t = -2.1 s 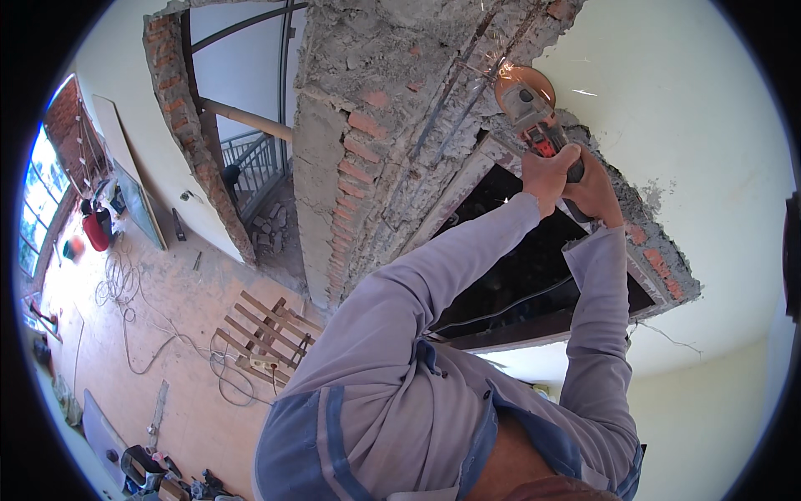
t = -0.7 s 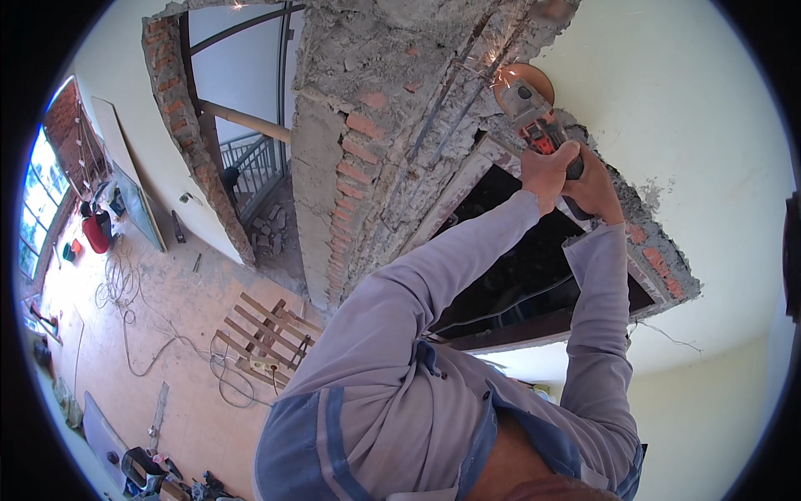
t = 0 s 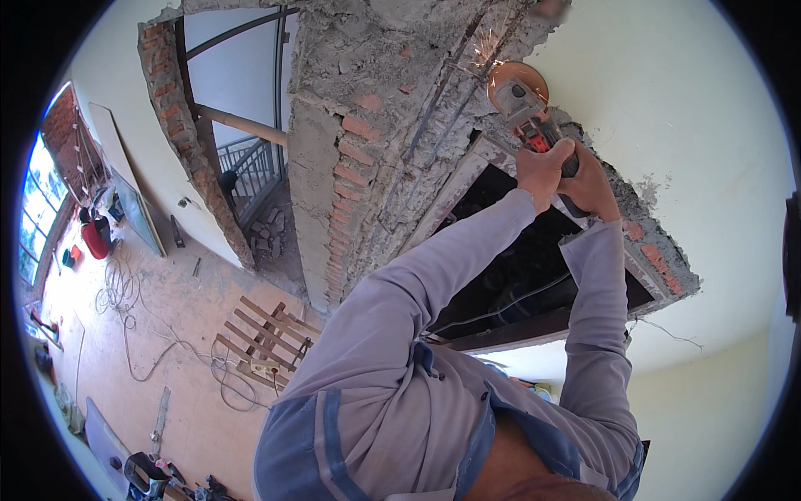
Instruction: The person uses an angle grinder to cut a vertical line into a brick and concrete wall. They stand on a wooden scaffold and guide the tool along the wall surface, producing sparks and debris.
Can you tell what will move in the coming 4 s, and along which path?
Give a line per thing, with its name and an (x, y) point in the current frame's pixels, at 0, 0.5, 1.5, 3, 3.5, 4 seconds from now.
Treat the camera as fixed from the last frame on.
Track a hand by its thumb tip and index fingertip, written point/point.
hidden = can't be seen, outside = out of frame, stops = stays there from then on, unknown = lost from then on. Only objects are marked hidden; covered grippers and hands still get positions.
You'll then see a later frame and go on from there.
angle grinder: (531, 123) (530, 123) (526, 127) (526, 128) (523, 138) (460, 246)
left hand: (569, 142)/(563, 146) (569, 141)/(563, 147) (566, 147)/(560, 149) (565, 149)/(559, 151) (563, 163)/(557, 165) (496, 267)/(489, 259)
right hand: (548, 185)/(558, 149) (548, 184)/(559, 149) (545, 187)/(555, 153) (542, 190)/(554, 154) (538, 198)/(553, 166) (469, 294)/(487, 261)

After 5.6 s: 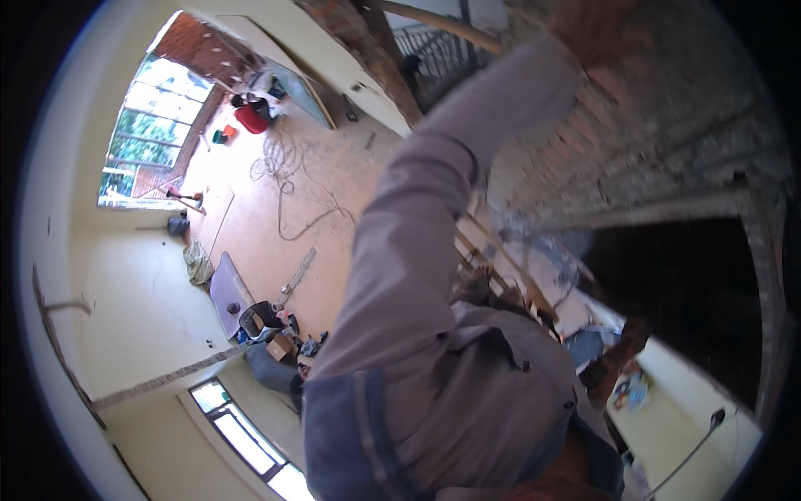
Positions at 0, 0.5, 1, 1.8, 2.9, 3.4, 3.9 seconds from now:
angle grinder: (618, 357) (622, 356) (614, 358) (613, 328) (588, 265) (541, 210) (538, 167)
right hand: (604, 356)/(602, 353) (615, 359)/(610, 356) (604, 362)/(600, 359) (597, 326)/(596, 317) (541, 259)/(557, 244) (521, 191)/(526, 190) (523, 147)/(523, 149)

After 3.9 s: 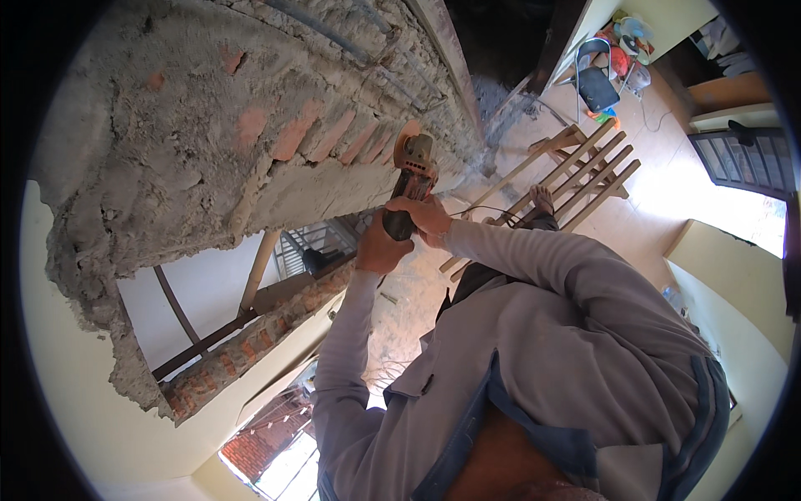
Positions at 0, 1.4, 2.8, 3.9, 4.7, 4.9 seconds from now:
angle grinder: (411, 182) (408, 166) stops
left hand: (410, 244)/(389, 211) (407, 227)/(387, 197) (405, 224)/(385, 193) stops
right hand: (390, 204)/(392, 199) (388, 182)/(392, 180) (386, 179)/(390, 177) stops

